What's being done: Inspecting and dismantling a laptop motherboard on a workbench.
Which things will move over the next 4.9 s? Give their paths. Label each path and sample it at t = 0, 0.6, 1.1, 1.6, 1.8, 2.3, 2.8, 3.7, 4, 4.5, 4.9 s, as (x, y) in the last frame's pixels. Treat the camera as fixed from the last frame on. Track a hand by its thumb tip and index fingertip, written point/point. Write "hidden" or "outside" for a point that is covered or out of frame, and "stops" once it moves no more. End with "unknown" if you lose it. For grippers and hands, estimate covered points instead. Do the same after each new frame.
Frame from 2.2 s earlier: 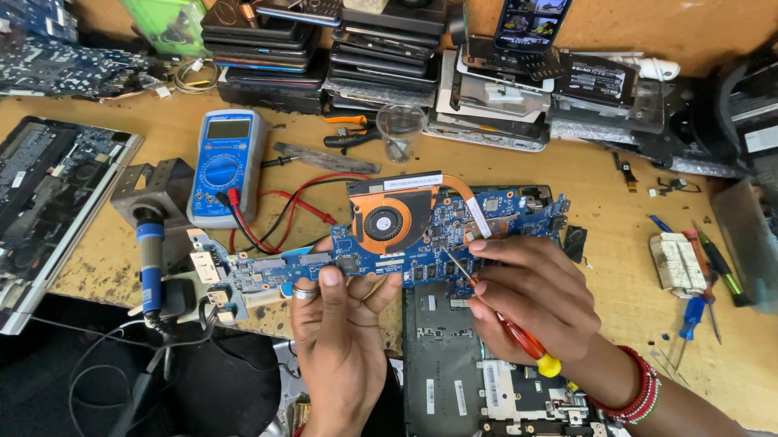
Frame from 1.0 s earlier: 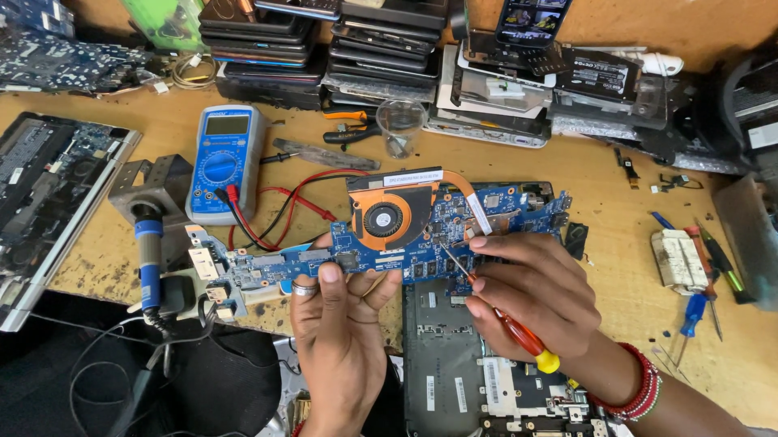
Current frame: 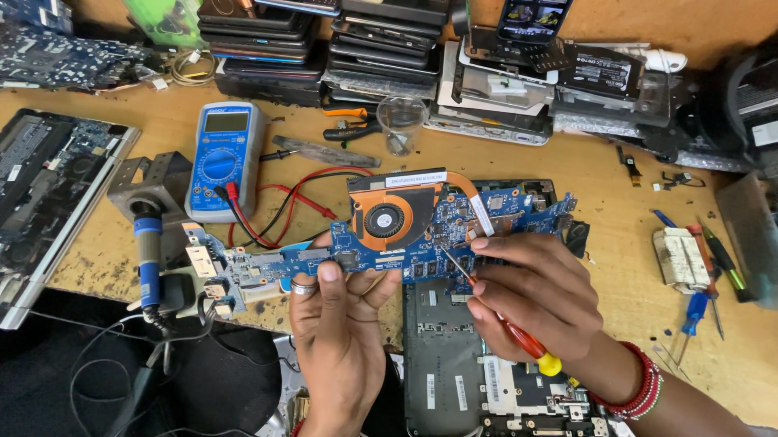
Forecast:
blue laptop motherboard with copper fan: (405, 246) (405, 247) (404, 248) (404, 249) (404, 248) (404, 247) (405, 248) (405, 247) (407, 250) (409, 253) (416, 258)
left hand: (326, 269)/(335, 235) (326, 271)/(335, 239) (326, 272)/(334, 237) (325, 270)/(334, 236) (326, 271)/(335, 237) (326, 271)/(335, 236) (326, 271)/(335, 236) (325, 269)/(336, 234) (329, 271)/(335, 242) (330, 274)/(337, 245) (343, 284)/(347, 261)

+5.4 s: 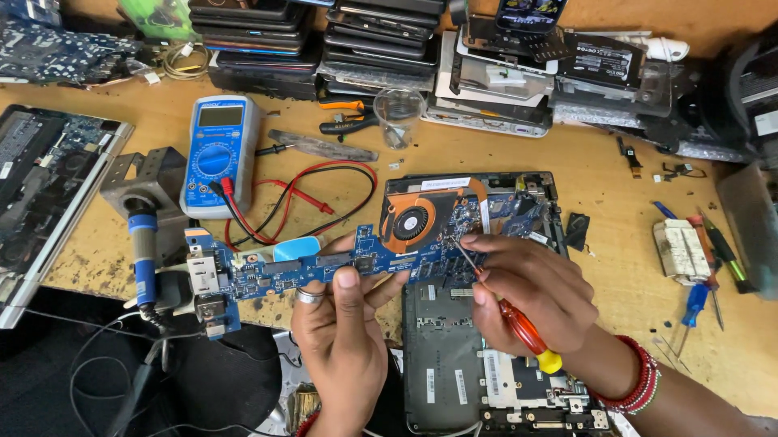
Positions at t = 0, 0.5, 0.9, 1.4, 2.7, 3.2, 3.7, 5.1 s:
left hand: (344, 277)/(347, 253) (346, 278)/(355, 259) (347, 277)/(353, 259) (348, 278)/(355, 258) (336, 266)/(345, 241) (327, 266)/(335, 241) stops

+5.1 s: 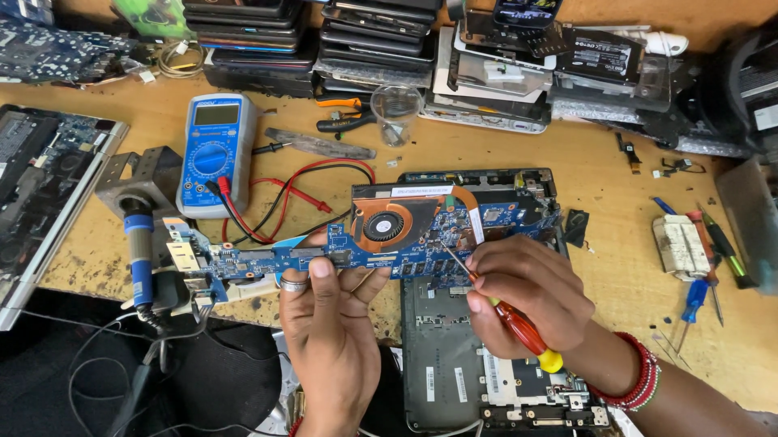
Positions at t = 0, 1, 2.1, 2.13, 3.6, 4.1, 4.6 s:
blue laptop motherboard with copper fan: (400, 249) (401, 249) (403, 249) (403, 249) (391, 199) (389, 199) (395, 202)
red and yellow screwdriver: (502, 310) (501, 307) (503, 304) (503, 304) (527, 238) (516, 245) (509, 249)
left hand: (319, 268)/(326, 242) (320, 268)/(326, 244) (321, 267)/(328, 241) (320, 266)/(327, 241) (410, 285)/(394, 236) (380, 273)/(380, 230) (374, 276)/(376, 234)
right hand: (472, 281)/(481, 279) (473, 277)/(481, 277) (472, 278)/(483, 272) (474, 278)/(484, 272) (485, 217)/(482, 204) (473, 241)/(476, 222) (466, 248)/(469, 236)

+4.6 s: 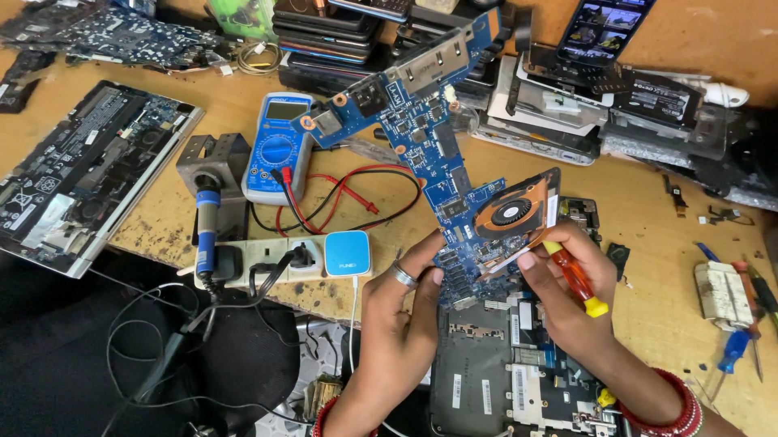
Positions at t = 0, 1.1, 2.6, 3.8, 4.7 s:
blue laptop motherboard with copper fan: (462, 206) (460, 197) (479, 209) (466, 188) (467, 186)
left hand: (436, 273)/(446, 233) (433, 271)/(437, 226) (425, 272)/(442, 232) (427, 265)/(432, 224) (414, 259)/(435, 219)
right hand: (523, 261)/(527, 250) (516, 260)/(517, 246) (512, 265)/(506, 244) (512, 272)/(504, 255) (516, 269)/(509, 257)

